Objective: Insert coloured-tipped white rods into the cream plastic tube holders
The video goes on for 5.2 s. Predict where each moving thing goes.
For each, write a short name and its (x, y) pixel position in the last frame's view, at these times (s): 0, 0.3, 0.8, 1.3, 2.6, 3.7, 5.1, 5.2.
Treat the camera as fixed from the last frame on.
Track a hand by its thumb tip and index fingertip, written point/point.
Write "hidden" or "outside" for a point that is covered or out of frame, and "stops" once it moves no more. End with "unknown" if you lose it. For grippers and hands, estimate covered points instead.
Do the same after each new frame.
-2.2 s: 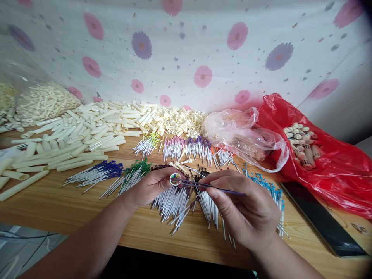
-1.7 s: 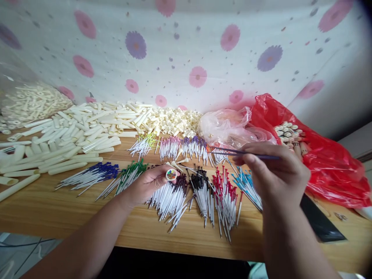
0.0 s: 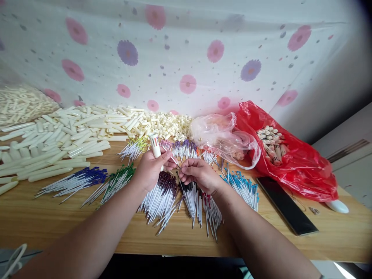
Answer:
cream slotted tube holder: (156, 150) (148, 152) (156, 156) (175, 183) (174, 183) (176, 173) (165, 162) (164, 164)
black-tipped white rod: (176, 164) (170, 163) (171, 168) hidden (180, 183) hidden hidden hidden
left hand: (175, 153)/(170, 155) (166, 151)/(162, 154) (172, 157)/(167, 162) (186, 187)/(182, 191) (184, 182)/(176, 189) (173, 171)/(175, 172) (174, 162)/(171, 168) (174, 162)/(173, 168)
right hand: (180, 170)/(183, 172) (184, 168)/(179, 162) (183, 178)/(172, 177) unknown

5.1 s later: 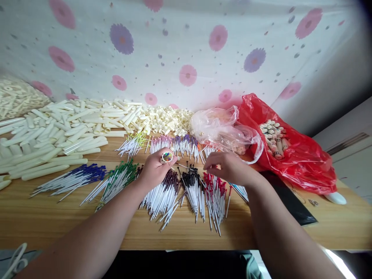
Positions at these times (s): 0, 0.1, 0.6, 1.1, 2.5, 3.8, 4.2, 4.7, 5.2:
cream slotted tube holder: (166, 157) (166, 160) (167, 165) (169, 163) (168, 158) (178, 178) (179, 180) (179, 176) (181, 171)
red-tipped white rod: hidden hidden hidden (202, 170) (183, 164) (201, 183) (191, 184) (187, 177) hidden
left hand: (176, 157)/(173, 163) (177, 158)/(175, 164) (178, 161)/(177, 166) (179, 161)/(177, 167) (186, 167)/(184, 173) (190, 176)/(183, 184) (189, 178)/(182, 185) (189, 176)/(184, 181) (181, 172)/(182, 173)
right hand: (207, 170)/(204, 173) (212, 178)/(208, 182) (203, 181)/(207, 183) (208, 176)/(209, 180) (187, 156)/(184, 146) (215, 191)/(206, 194) (205, 193)/(196, 194) (193, 179)/(187, 177) (192, 169)/(191, 173)

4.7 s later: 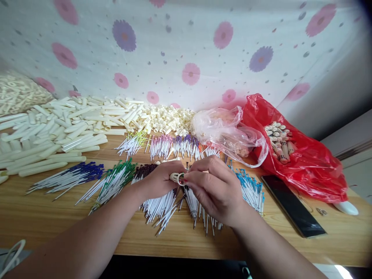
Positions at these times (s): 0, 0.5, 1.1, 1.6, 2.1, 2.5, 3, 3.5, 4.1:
cream slotted tube holder: (177, 178) (180, 173) (180, 165) (179, 164) (177, 163) (169, 160) (167, 159) (172, 166) (176, 185)
light-blue-tipped white rod: hidden hidden hidden hidden (230, 162) (181, 166) (181, 173) (188, 174) (193, 188)
left hand: (188, 179)/(183, 184) (180, 174)/(181, 175) (174, 168)/(177, 167) (178, 167)/(177, 169) (185, 170)/(182, 176) (184, 169)/(181, 176) (184, 170)/(183, 177) (185, 172)/(183, 178) (190, 189)/(183, 195)
right hand: (192, 183)/(185, 182) (192, 172)/(190, 176) (224, 170)/(218, 169) (243, 185)/(245, 190) (228, 164)/(230, 169) (183, 159)/(185, 154) (188, 163)/(182, 159) (205, 168)/(205, 169) (206, 197)/(204, 196)

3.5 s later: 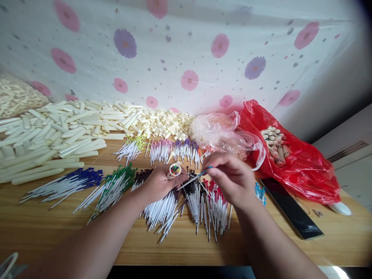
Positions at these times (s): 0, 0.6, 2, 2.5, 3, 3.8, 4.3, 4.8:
cream slotted tube holder: (174, 170) (179, 190) (181, 175) (178, 171) (158, 154) (166, 166) (171, 174) (173, 173)
light-blue-tipped white rod: (193, 179) (200, 192) hidden hidden hidden hidden hidden hidden
cream plastic end plug: hidden hidden hidden hidden hidden (191, 151) (179, 180) (178, 177)
left hand: (188, 176)/(186, 182) (193, 194)/(186, 199) (181, 177)/(179, 180) (178, 171)/(177, 175) (171, 158)/(170, 164) (178, 164)/(176, 171) (179, 172)/(176, 179) (179, 173)/(178, 178)
right hand: (210, 173)/(209, 173) (214, 201)/(212, 201) (194, 174)/(189, 179) (191, 175)/(183, 175) (205, 157)/(199, 159) (191, 157)/(189, 152) (184, 192)/(182, 179) (177, 185)/(174, 173)

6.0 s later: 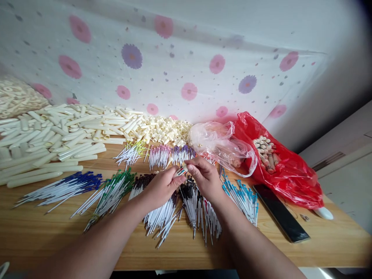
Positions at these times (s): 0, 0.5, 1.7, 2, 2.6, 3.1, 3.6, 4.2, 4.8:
cream slotted tube holder: (181, 170) (178, 167) (182, 173) (182, 174) (275, 143) hidden hidden hidden hidden
cream plastic end plug: (185, 167) (182, 160) (185, 163) (186, 163) hidden hidden hidden hidden hidden
bunch of maroon-tipped white rods: (160, 214) (160, 214) (160, 214) (160, 214) (160, 214) (160, 214) (160, 214) (150, 199) (155, 189)
left hand: (185, 176)/(184, 177) (184, 174)/(184, 179) (183, 178)/(181, 189) (184, 179)/(184, 190) (180, 167)/(182, 173) (139, 193)/(139, 195) (148, 222)/(144, 199) (142, 210)/(137, 187) (155, 212)/(150, 178)
right hand: (189, 166)/(185, 166) (187, 169)/(184, 158) (190, 169)/(184, 155) (188, 170)/(184, 162) (277, 141)/(281, 144) (259, 129)/(257, 129) (184, 230)/(186, 230) (175, 212)/(178, 213) (164, 212)/(165, 213)

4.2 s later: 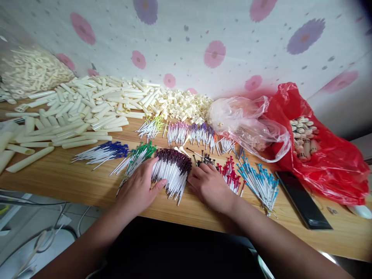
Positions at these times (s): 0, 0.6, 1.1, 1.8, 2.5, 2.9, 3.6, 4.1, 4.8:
bunch of maroon-tipped white rods: (171, 170) (176, 162) (174, 159) (134, 208) (126, 221) (124, 222) (171, 224) (177, 150) (186, 135)
left hand: (162, 178)/(157, 158) (173, 180)/(168, 152) (157, 171)/(165, 152) (137, 204)/(140, 186) (123, 213)/(124, 196) (110, 214)/(119, 198) (183, 207)/(181, 196) (187, 174)/(184, 167) (188, 169)/(185, 166)
right hand: (191, 183)/(194, 184) (181, 181)/(182, 182) (185, 174)/(185, 177) (137, 185)/(138, 175) (126, 196)/(122, 194) (121, 207)/(115, 201) (160, 171)/(147, 176) (181, 163)/(190, 161) (187, 156)/(192, 161)

